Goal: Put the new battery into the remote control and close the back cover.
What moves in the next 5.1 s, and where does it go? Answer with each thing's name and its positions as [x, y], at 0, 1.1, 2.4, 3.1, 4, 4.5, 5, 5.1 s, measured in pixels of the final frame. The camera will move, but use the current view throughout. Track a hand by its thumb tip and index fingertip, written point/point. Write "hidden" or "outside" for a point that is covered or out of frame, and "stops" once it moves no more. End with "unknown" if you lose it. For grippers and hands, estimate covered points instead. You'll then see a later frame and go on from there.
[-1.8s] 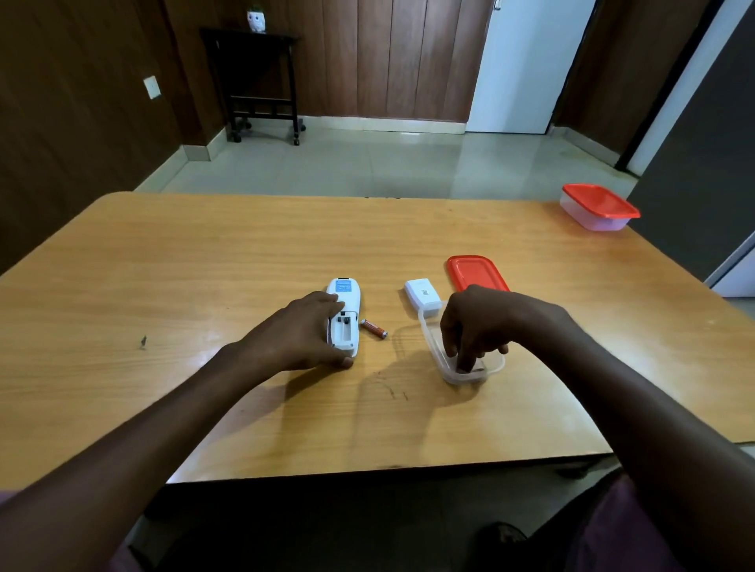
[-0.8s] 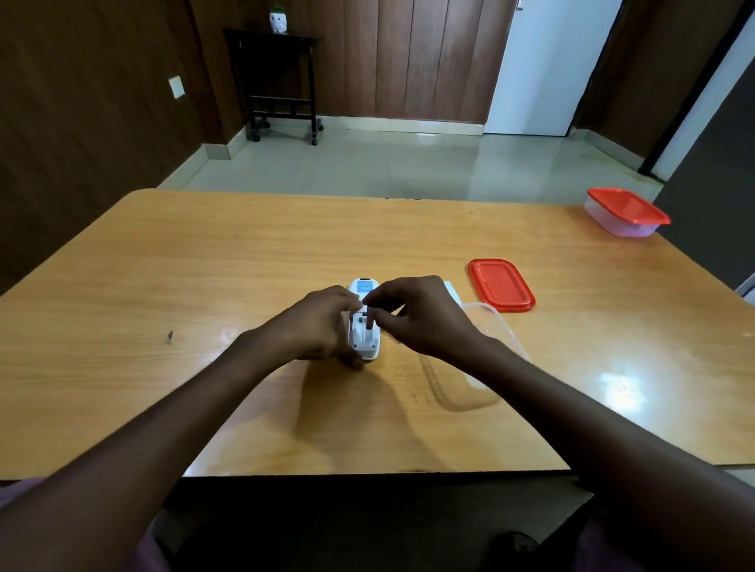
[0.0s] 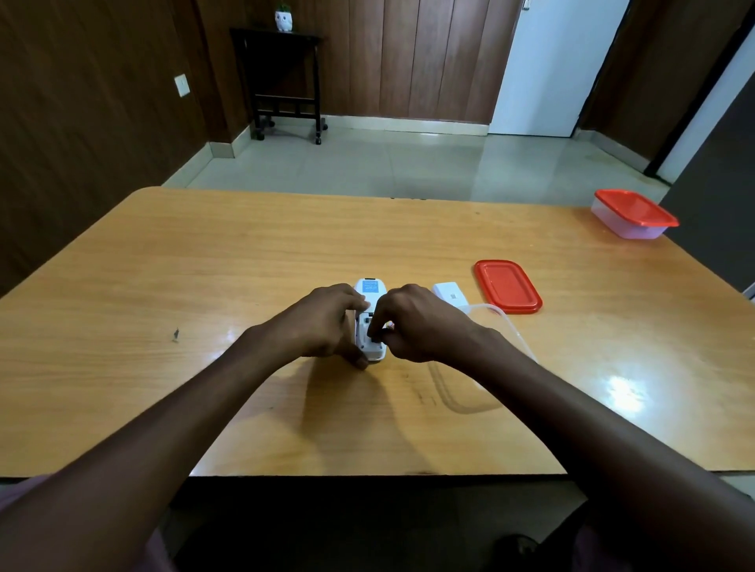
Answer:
white battery cover: [451, 296] [451, 296] [451, 296] [451, 296] [403, 312] [373, 322] stops
left hand: [367, 365]/[368, 302] [370, 364]/[366, 302] [370, 363]/[367, 305] [371, 364]/[373, 311] [371, 365]/[364, 300] [361, 358]/[356, 302] [350, 328]/[359, 321] [364, 324]/[369, 312]
right hand: [385, 328]/[366, 331] [385, 297]/[379, 289] [370, 315]/[372, 319] [370, 327]/[362, 317] [438, 304]/[439, 293] [361, 330]/[377, 318] [356, 340]/[371, 321] [355, 334]/[368, 316]

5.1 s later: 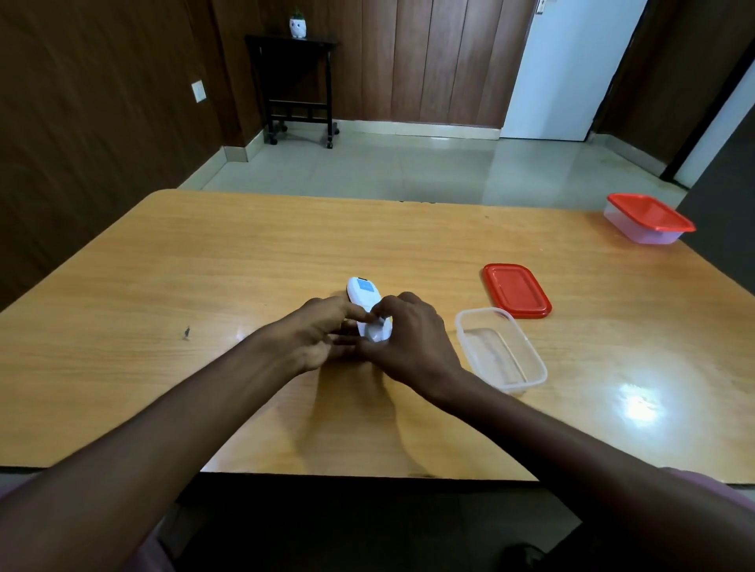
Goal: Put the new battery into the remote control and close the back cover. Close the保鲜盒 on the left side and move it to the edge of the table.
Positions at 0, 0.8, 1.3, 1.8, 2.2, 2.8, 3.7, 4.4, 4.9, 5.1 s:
white remote control: [369, 309] [401, 297] [380, 295] [428, 260] [442, 263] [451, 265] stops
clear plastic container: [501, 350] [501, 350] [501, 350] [501, 350] [501, 350] [501, 350] [501, 350] [466, 381] [445, 356] [439, 348]
red container lid: [516, 290] [516, 290] [516, 290] [516, 290] [516, 290] [513, 290] [455, 307] [455, 342] [437, 339] [433, 332]
left hand: [371, 326]/[376, 314] [401, 321]/[400, 293] [375, 294]/[378, 280] [381, 296]/[378, 293] [392, 337]/[384, 317] [396, 339]/[384, 319] [430, 313]/[423, 304] [436, 352]/[416, 324] [409, 349]/[407, 304] [407, 314]/[397, 297]
right hand: [362, 335]/[374, 318] [374, 358]/[390, 277] [368, 325]/[395, 266] [422, 279]/[436, 275] [439, 275]/[453, 263] [485, 275]/[519, 277] [480, 294]/[471, 313] [472, 331]/[469, 312] [465, 326]/[455, 321] [453, 315]/[455, 309]

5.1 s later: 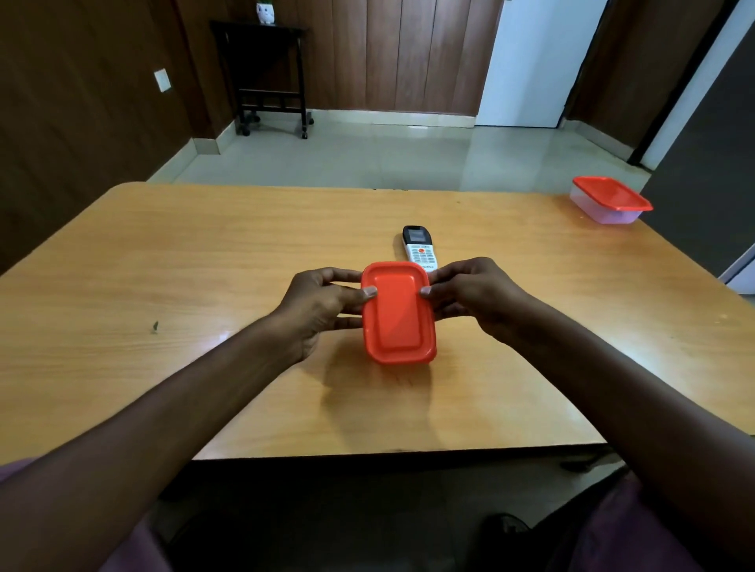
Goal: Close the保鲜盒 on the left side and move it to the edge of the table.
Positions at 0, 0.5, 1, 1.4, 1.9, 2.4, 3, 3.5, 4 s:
clear plastic container: [399, 324] [392, 341] [390, 318] [378, 295] [380, 283] [369, 306] [190, 348] outside outside
red container lid: [399, 313] [392, 332] [389, 309] [378, 285] [380, 275] [368, 299] [183, 338] outside outside
left hand: [376, 297]/[366, 281] [371, 293]/[366, 289] [362, 286]/[351, 280] [356, 297]/[349, 290] [353, 296]/[338, 292] [328, 294]/[322, 286] [172, 312]/[163, 292] outside outside
right hand: [422, 296]/[423, 291] [413, 284]/[412, 286] [409, 298]/[417, 301] [404, 306]/[411, 301] [381, 310]/[391, 306] [407, 301]/[417, 295] [236, 327]/[251, 342] outside outside

